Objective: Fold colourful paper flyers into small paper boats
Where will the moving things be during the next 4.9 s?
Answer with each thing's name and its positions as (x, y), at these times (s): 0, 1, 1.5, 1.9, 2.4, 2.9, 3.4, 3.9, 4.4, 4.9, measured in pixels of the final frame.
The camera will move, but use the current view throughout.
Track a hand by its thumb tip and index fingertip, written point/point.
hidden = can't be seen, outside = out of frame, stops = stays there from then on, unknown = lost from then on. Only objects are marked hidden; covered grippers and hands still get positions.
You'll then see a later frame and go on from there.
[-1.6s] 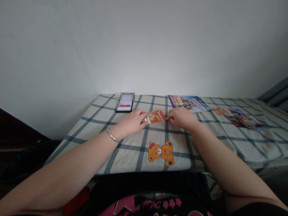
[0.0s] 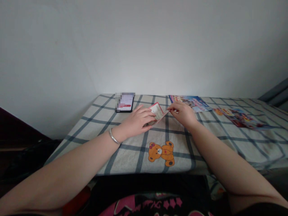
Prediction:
left hand: (152, 126)/(156, 122) (146, 121)/(150, 121) (148, 125)/(153, 128) (148, 126)/(154, 129) (150, 128)/(156, 129) (150, 129)/(156, 127) (152, 129)/(158, 127) (152, 130)/(159, 128) (151, 128)/(156, 123) (150, 129)/(155, 127)
right hand: (171, 110)/(168, 110) (165, 125)/(159, 126) (166, 125)/(161, 127) (164, 119)/(165, 123) (163, 118)/(163, 120) (163, 118)/(163, 118) (163, 117)/(161, 116) (163, 117)/(161, 116) (166, 120)/(163, 121) (165, 120)/(164, 123)

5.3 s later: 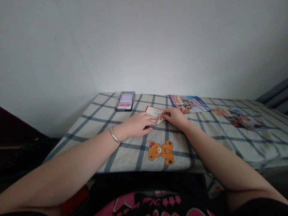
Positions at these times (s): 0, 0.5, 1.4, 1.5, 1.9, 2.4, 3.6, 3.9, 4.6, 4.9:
right hand: (162, 115)/(162, 116) (162, 115)/(162, 115) (162, 115)/(162, 114) (163, 114)/(162, 114) (160, 122)/(157, 122) (161, 120)/(159, 121) (170, 113)/(170, 114) (164, 117)/(163, 118) (172, 112)/(170, 110) (168, 116)/(163, 115)

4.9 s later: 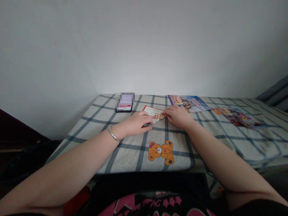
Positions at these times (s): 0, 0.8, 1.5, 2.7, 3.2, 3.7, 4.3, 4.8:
folded red-orange paper flyer: (155, 114) (152, 114) (152, 107) (158, 109) (158, 113) (156, 115) stops
left hand: (150, 128)/(152, 126) (151, 122)/(152, 120) (147, 114)/(145, 97) (144, 112)/(138, 95) (148, 119)/(157, 113) (151, 126)/(156, 123) (150, 127)/(154, 125) (151, 130)/(155, 128)
right hand: (168, 116)/(163, 115) (159, 119)/(157, 119) (161, 115)/(164, 99) (167, 107)/(170, 109) (167, 112)/(167, 107) (169, 115)/(164, 116) (166, 120)/(163, 121) (164, 116)/(165, 119)

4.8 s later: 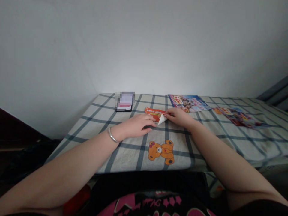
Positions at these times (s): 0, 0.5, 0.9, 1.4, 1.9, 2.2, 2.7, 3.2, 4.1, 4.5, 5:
left hand: (151, 129)/(155, 128) (151, 130)/(155, 128) (151, 130)/(155, 128) (151, 130)/(158, 125) (152, 130)/(157, 126) (152, 130)/(157, 123) (154, 132)/(158, 123) (153, 131)/(157, 125) (153, 131)/(157, 125) (153, 131)/(156, 125) (152, 127)/(156, 121)
right hand: (164, 115)/(166, 118) (161, 115)/(162, 116) (161, 115)/(162, 116) (161, 115)/(162, 116) (161, 115)/(163, 116) (161, 115)/(161, 115) (160, 118)/(158, 116) (161, 121)/(159, 122) (170, 115)/(168, 115) (174, 113)/(171, 114) (168, 112)/(164, 112)

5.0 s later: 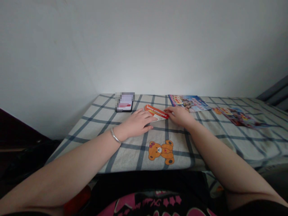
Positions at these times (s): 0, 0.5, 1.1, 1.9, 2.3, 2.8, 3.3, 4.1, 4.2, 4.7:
folded red-orange paper flyer: (156, 114) (156, 115) (153, 114) (154, 118) (155, 118) (155, 117) (154, 117) (155, 120) stops
left hand: (152, 127)/(156, 121) (151, 126)/(153, 123) (150, 123)/(151, 116) (146, 121)/(152, 116) (147, 121)/(153, 118) (151, 126)/(153, 119) (151, 125)/(152, 119) (151, 122)/(151, 121) (150, 121)/(150, 122) (150, 119)/(149, 119)
right hand: (168, 112)/(164, 112) (170, 113)/(164, 111) (168, 120)/(158, 119) (163, 122)/(158, 114) (163, 122)/(158, 120) (162, 123)/(158, 120) (161, 121)/(160, 124) (161, 121)/(158, 119) (161, 120)/(159, 118) (164, 116)/(163, 117)

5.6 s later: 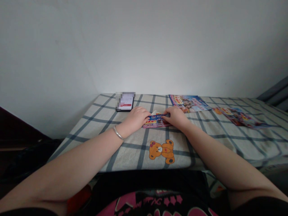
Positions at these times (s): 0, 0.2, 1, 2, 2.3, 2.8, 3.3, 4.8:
left hand: (149, 118)/(150, 117) (149, 117)/(151, 115) (153, 125)/(157, 121) (153, 127)/(157, 120) (154, 127)/(158, 121) (153, 126)/(156, 119) (152, 126)/(155, 119) (153, 125)/(157, 117)
right hand: (162, 116)/(164, 116) (161, 116)/(164, 116) (162, 115)/(165, 115) (163, 114)/(165, 114) (163, 114)/(164, 114) (162, 117)/(156, 118) (164, 117)/(158, 118) (171, 111)/(168, 112)

